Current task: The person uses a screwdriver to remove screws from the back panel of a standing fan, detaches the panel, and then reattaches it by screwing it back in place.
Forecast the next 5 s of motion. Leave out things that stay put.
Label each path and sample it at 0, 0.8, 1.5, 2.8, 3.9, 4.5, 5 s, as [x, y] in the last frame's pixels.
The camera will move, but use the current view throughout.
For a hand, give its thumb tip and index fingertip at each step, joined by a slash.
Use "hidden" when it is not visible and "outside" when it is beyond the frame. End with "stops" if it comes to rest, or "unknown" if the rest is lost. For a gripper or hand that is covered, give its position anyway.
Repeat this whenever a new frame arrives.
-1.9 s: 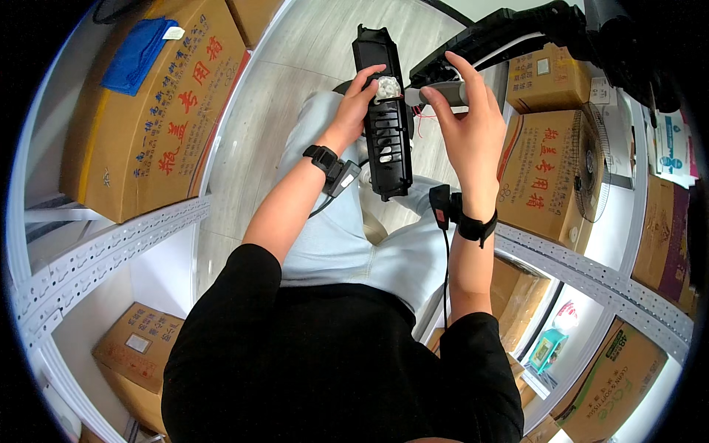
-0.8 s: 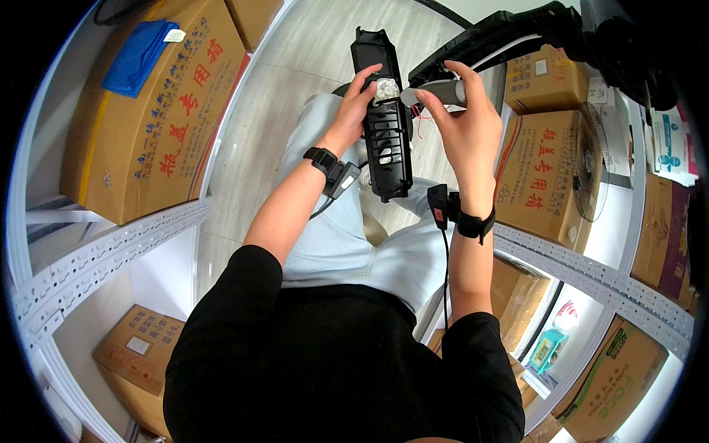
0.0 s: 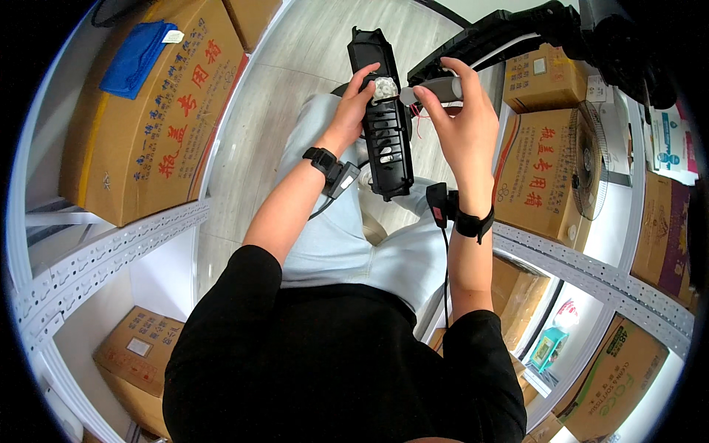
black plastic fan panel with white timer: [381, 114] [381, 114] [380, 112] [380, 109] [381, 112] [377, 112] [371, 102]
grey-handled screwdriver: [430, 92] [428, 92] [421, 89] [437, 79] [451, 76] [492, 93] [462, 141]
left hand: [376, 83]/[380, 65] [375, 83]/[379, 65] [374, 82]/[377, 64] [372, 80]/[352, 51] [374, 85]/[360, 55] [368, 81]/[366, 68] [351, 71]/[358, 66]
right hand: [424, 91]/[447, 62] [426, 94]/[448, 59] [423, 94]/[437, 57] [447, 89]/[458, 58] [463, 85]/[462, 59] [507, 105]/[525, 72] [463, 114]/[465, 113]

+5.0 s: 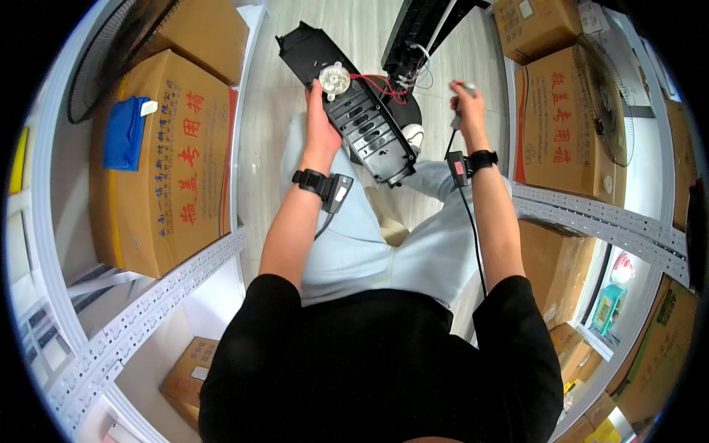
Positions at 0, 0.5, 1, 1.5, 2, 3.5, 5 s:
grey-handled screwdriver: [460, 113] [431, 103] [456, 127] [459, 149] [413, 139] [484, 159] [441, 114]
black push-button switch strip with wires: hidden hidden [427, 118] [426, 112] [373, 113] [375, 124] [372, 124]
left hand: [315, 82]/[324, 73] [307, 87]/[324, 79] [315, 87]/[322, 77] [330, 90]/[341, 78] [348, 99]/[332, 73] [368, 108]/[357, 81] [362, 106]/[302, 69]
right hand: [451, 84]/[454, 82] [417, 82]/[418, 78] [444, 102]/[442, 105] [456, 109]/[448, 111] [394, 127]/[400, 131] [453, 147]/[463, 139] [477, 116]/[464, 106]

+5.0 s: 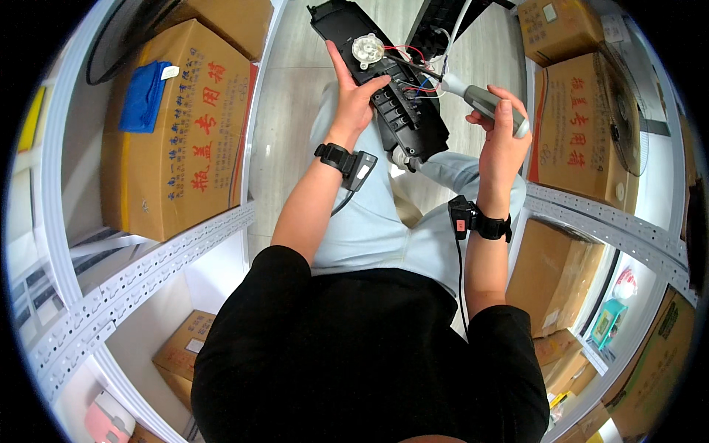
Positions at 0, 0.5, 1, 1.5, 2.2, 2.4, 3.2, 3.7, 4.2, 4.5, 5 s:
grey-handled screwdriver: [465, 93] [464, 99] [459, 96] [461, 100] [457, 100] [457, 100] [457, 96] [459, 95] [448, 97] [443, 90] [439, 86]
left hand: [388, 81]/[331, 42] [389, 80]/[359, 43] [381, 70]/[375, 60] [378, 69]/[376, 61] [384, 71]/[380, 63] [385, 72]/[381, 63] [387, 73]/[384, 67] [401, 88]/[379, 50] [401, 89]/[381, 50] stops
right hand: [501, 97]/[488, 89] [503, 105]/[486, 96] [503, 104]/[482, 94] [498, 105]/[484, 96] [484, 101]/[478, 94] [476, 102]/[477, 94] [469, 116]/[486, 91] [471, 107]/[491, 91] [454, 105]/[473, 90] [447, 90]/[471, 68] [442, 83]/[461, 56]

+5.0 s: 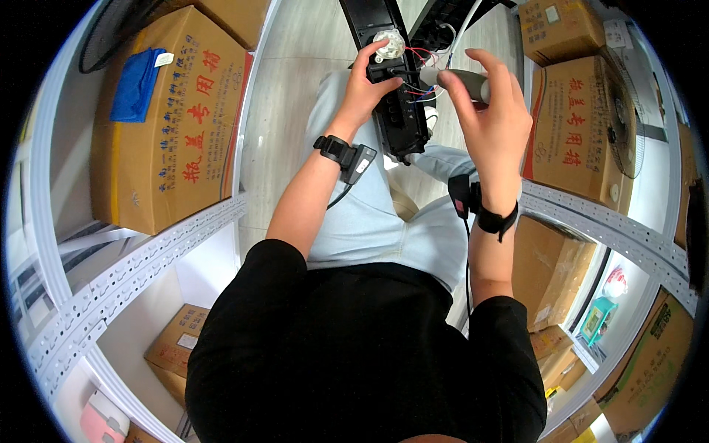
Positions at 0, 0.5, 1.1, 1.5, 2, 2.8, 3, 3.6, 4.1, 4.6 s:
right hand: [450, 78]/[471, 52] [456, 77]/[477, 52] [455, 84]/[483, 57] [457, 75]/[485, 59] [460, 78]/[484, 67] [454, 78]/[480, 64] [463, 76]/[486, 64] [453, 80]/[480, 66] [451, 79]/[480, 68] [452, 77]/[485, 73]

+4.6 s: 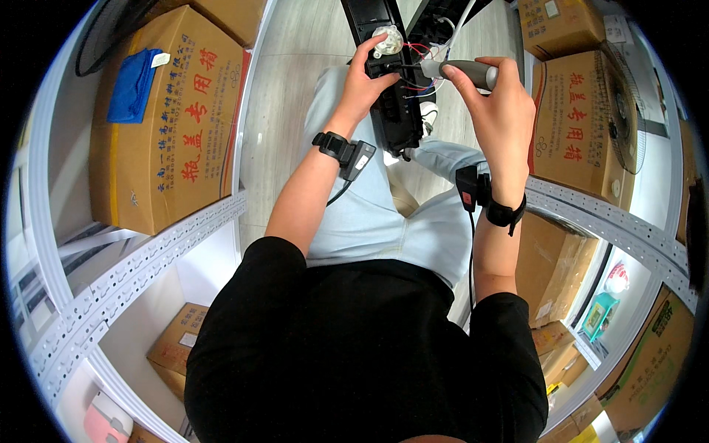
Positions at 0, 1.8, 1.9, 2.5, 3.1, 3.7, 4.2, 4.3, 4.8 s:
grey-handled screwdriver: [446, 70] [463, 78] [464, 78] [471, 82] [479, 134] [465, 128] stops
left hand: [401, 78]/[387, 37] [380, 52]/[388, 48] [380, 52]/[388, 48] [380, 53]/[386, 45] [396, 70]/[369, 32] stops
right hand: [451, 71]/[484, 67] [479, 86]/[495, 77] [478, 86]/[495, 77] [488, 100]/[507, 87] [491, 144]/[509, 129] [471, 130]/[493, 114] [465, 128]/[491, 101] stops

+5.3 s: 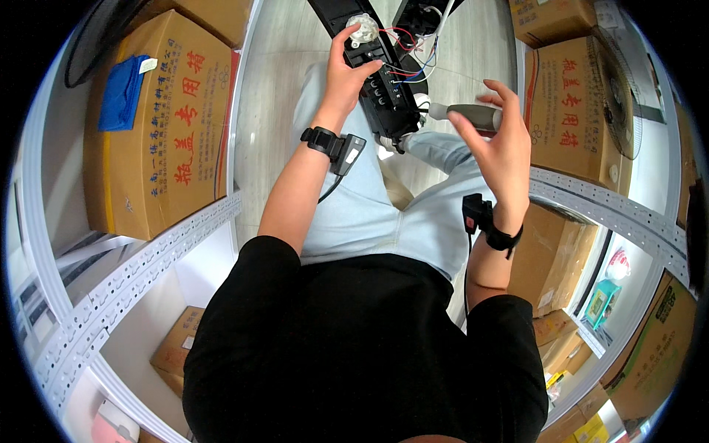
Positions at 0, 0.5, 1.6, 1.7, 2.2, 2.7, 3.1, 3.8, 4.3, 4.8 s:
grey-handled screwdriver: [454, 114] [453, 116] [450, 115] [451, 114] [453, 114] [449, 111] [451, 107] [454, 108] [449, 104] [488, 98]
left hand: [383, 63]/[358, 27] [382, 62]/[355, 25] [382, 63]/[356, 24] [383, 63]/[356, 24] [382, 63]/[356, 25] [380, 62]/[354, 24] [379, 61]/[353, 24] [379, 60]/[351, 24] [379, 61]/[351, 24] [377, 61]/[328, 19]
right hand: [456, 113]/[487, 84] [457, 118]/[485, 91] [457, 119]/[480, 99] [460, 117]/[480, 98] [455, 114]/[479, 93] [455, 114]/[477, 99] [454, 111]/[479, 94] [454, 109]/[490, 107] [451, 108]/[476, 95] [511, 93]/[526, 86]

